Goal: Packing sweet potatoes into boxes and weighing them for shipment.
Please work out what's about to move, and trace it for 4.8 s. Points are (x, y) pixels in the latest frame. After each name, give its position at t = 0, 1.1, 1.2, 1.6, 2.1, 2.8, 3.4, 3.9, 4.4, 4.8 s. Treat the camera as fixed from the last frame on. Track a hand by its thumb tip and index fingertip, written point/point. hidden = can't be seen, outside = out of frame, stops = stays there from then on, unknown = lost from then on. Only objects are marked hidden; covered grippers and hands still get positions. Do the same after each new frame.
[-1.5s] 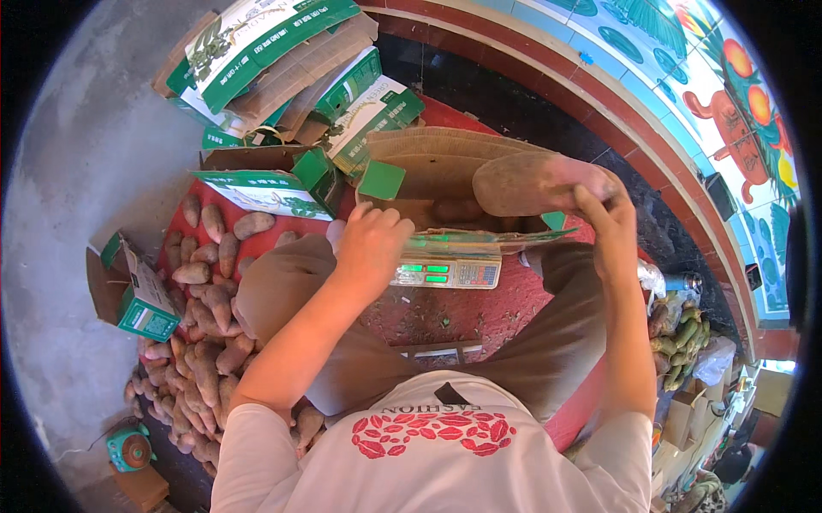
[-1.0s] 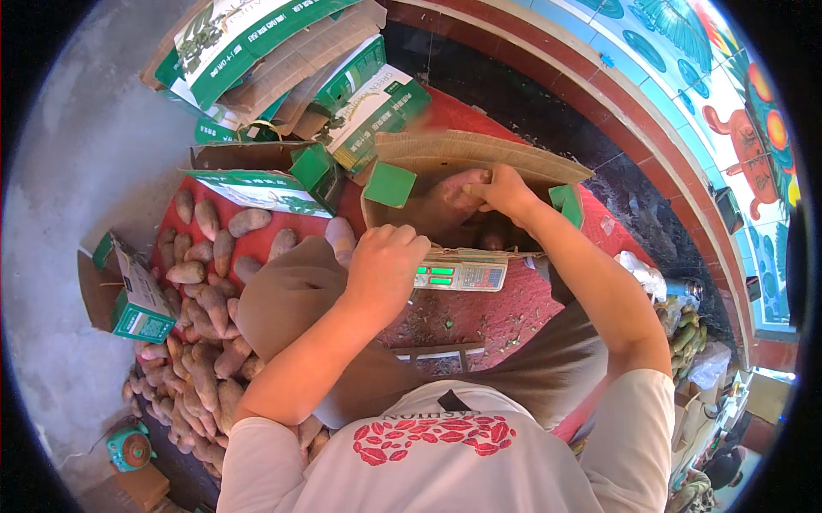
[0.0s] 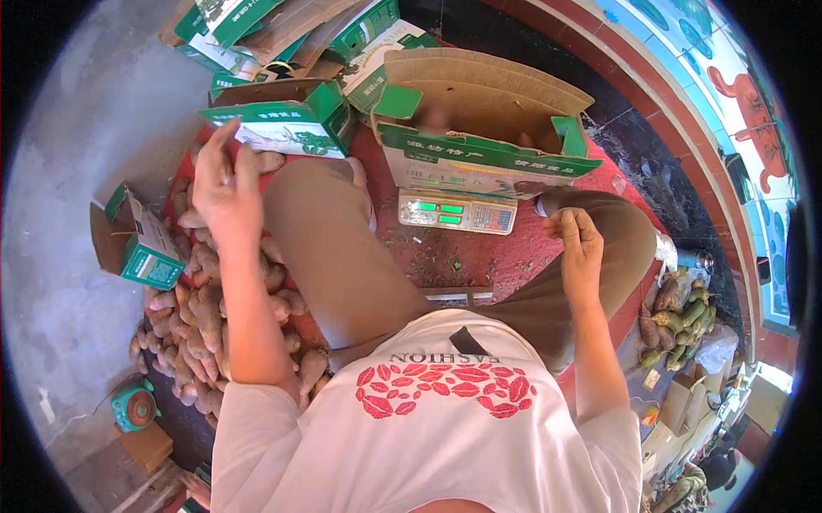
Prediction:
green and white cardboard box: (482, 128) (482, 128) (482, 128) (482, 128) (482, 128) (482, 128) (482, 128) (470, 131) (465, 132) (479, 124)
large brown sweet potato: hidden (245, 336) (245, 336) (249, 340) (193, 225) (460, 190) (506, 124) (486, 124) stops
left hand: (247, 153)/(236, 128) (259, 344)/(236, 333) (261, 347)/(234, 340) (267, 346)/(243, 347) (168, 258)/(202, 218) (424, 155)/(443, 155) (206, 223)/(219, 214) (277, 306)/(273, 306) (289, 312)/(276, 312) (264, 296)/(245, 289)
right hand: (568, 212)/(555, 219) (552, 209)/(539, 214) (550, 208)/(536, 215) (540, 207)/(528, 214) (517, 181)/(501, 188) (529, 160)/(506, 153) (517, 120)/(532, 100) (544, 113)/(547, 109) (546, 169)/(542, 162) (514, 215)/(513, 213)

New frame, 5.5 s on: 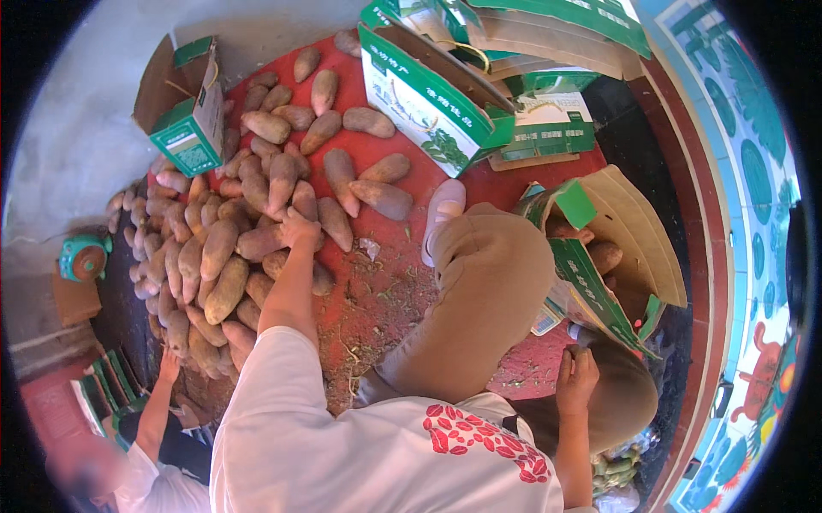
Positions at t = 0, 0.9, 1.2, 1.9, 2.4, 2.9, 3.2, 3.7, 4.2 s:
green and white cardboard box: (604, 263) (604, 263) (604, 263) (607, 263) (610, 264) (611, 269) (622, 279) stops
purplish sweet potato with tan end: (265, 241) (400, 170) (582, 331) (654, 304) (596, 268) (577, 273) stops
left hand: (319, 225)/(291, 207) (352, 205)/(375, 170) (565, 310)/(569, 267) (566, 275)/(598, 253) (554, 276)/(562, 276) (560, 271)/(570, 272) (575, 266)/(587, 251) (573, 250)/(574, 235) (572, 249)/(573, 233)
right hand: (570, 354)/(573, 351) (605, 355)/(608, 351) (603, 365)/(644, 336) (644, 328)/(672, 315) (600, 285)/(624, 268) (627, 296)/(629, 290) (676, 353)/(669, 348) (665, 371)/(654, 363) (664, 367)/(653, 359)

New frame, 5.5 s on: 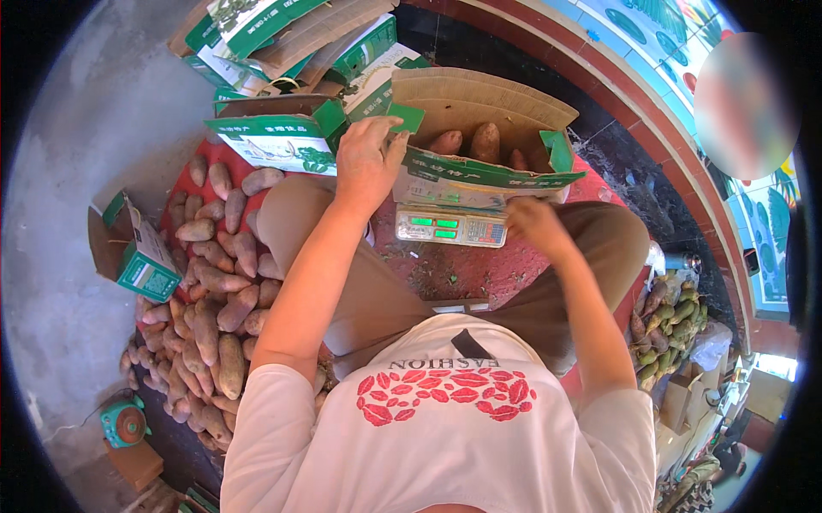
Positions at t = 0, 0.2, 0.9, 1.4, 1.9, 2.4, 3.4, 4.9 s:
green and white cardboard box: (482, 141) (482, 141) (482, 141) (482, 141) (482, 141) (478, 128) (524, 154) (608, 289)
small folding stool: (459, 307) (454, 308) hidden hidden (398, 293) (416, 298) stops
left hand: (406, 137)/(401, 124) (407, 128)/(401, 114) (345, 74)/(347, 80) (388, 58)/(397, 62) (410, 81)/(404, 66) (427, 101)/(409, 70) (439, 149)/(442, 145) (303, 140)/(307, 139)
right hand: (509, 215)/(507, 221) (446, 299)/(451, 294) (426, 370)/(421, 365) (393, 368)/(389, 366) (414, 307)/(418, 304) (569, 131)/(574, 128) (566, 128)/(574, 130) (572, 255)/(583, 238)

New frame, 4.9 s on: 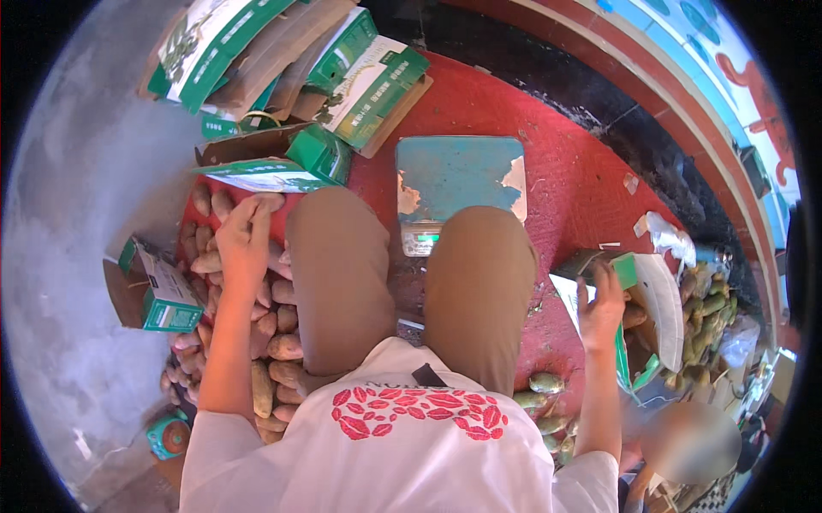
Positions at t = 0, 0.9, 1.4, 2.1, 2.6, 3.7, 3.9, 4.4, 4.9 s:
green and white cardboard box: (623, 321) (635, 321) (651, 332) (649, 345) (683, 346) stops
green and white cardboard box: (272, 160) (272, 160) (272, 160) (271, 163) (244, 176) (444, 75) (451, 125) (459, 166) (461, 160)
left hand: (266, 207)/(272, 201) (261, 242)/(268, 237) (242, 230)/(243, 225) (256, 182)/(245, 150) (197, 218)/(197, 214) (406, 29)/(414, 25) (483, 106)/(487, 99) (482, 195)/(485, 185) (425, 202)/(427, 202)
right hand: (586, 281)/(598, 263) (671, 310)/(682, 310) (677, 364)/(682, 372) (706, 269)/(713, 263) (546, 137)/(547, 125) (617, 110)/(595, 117) (584, 128)/(567, 143) (581, 143)/(578, 151) (567, 128)/(567, 119)

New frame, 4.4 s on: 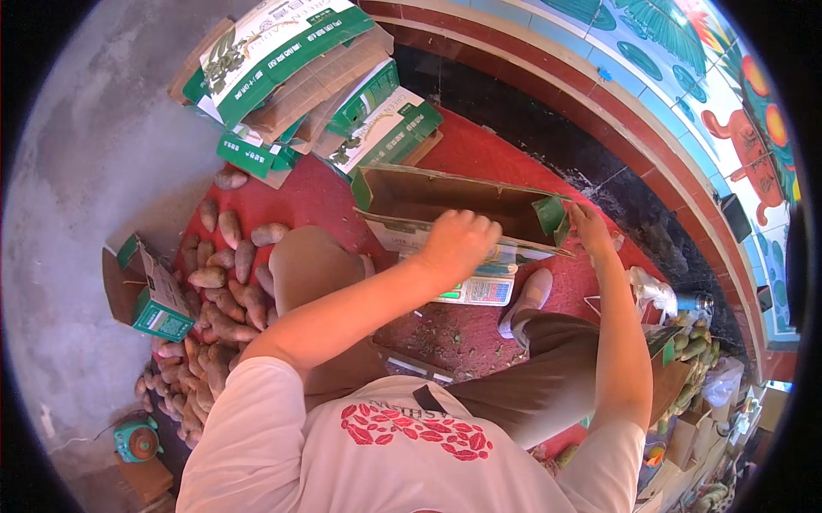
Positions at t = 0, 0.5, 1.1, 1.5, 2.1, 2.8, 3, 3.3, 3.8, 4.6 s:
green and white cardboard box: (462, 218) (464, 213) (488, 217) (477, 224) (479, 222) (418, 237) (441, 249) (441, 249) (445, 226) (426, 228)
thick mottled sweet potato: hidden hidden hidden (271, 373) (274, 372) (224, 238) (337, 211) (449, 197) (462, 222) (449, 217)
left hand: (482, 245)/(486, 236) (432, 247)/(434, 247) (317, 226)/(312, 208) (304, 364)/(302, 353) (297, 375)/(292, 360) (192, 256)/(205, 234) (317, 203)/(321, 176) (420, 198)/(416, 177) (410, 249)/(408, 249) (425, 238)/(426, 234)
right hand: (573, 202)/(569, 210) (561, 189)/(562, 181) (568, 183)/(572, 169) (567, 176)/(571, 158) (573, 172)/(575, 159) (485, 193)/(487, 161) (448, 244)/(456, 174) (489, 238)/(499, 170) (496, 244)/(503, 191) (497, 244)/(506, 188)

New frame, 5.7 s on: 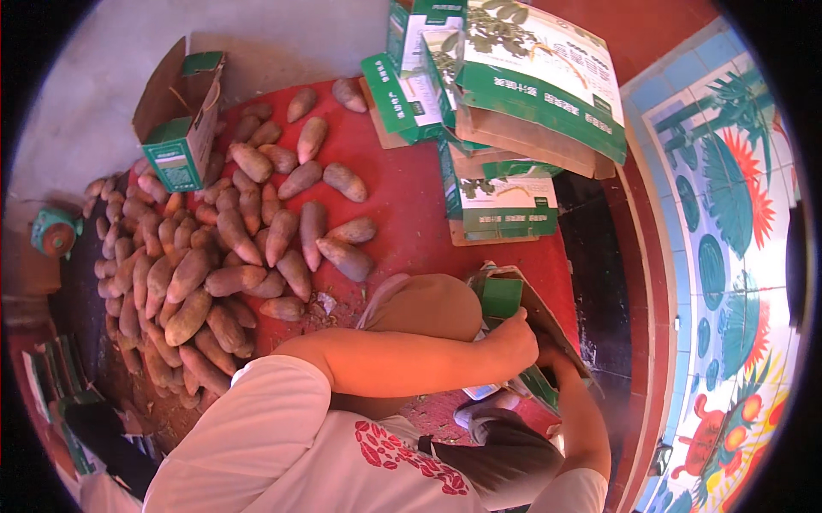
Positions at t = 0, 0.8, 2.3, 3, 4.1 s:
green and white cardboard box: (527, 333) (532, 340) (528, 338) (540, 371) (529, 354)
tapered brown sweet potato: (345, 258) (345, 258) (350, 269) (544, 333) hidden
left hand: (514, 354)/(511, 352) (540, 341)/(541, 335) (347, 282)/(337, 278) (510, 333)/(507, 296) (540, 303)/(536, 295)
right hand: (523, 359)/(523, 341) (545, 376)/(551, 366) (539, 374)/(548, 366) (520, 384)/(521, 375) (538, 371)/(537, 369)

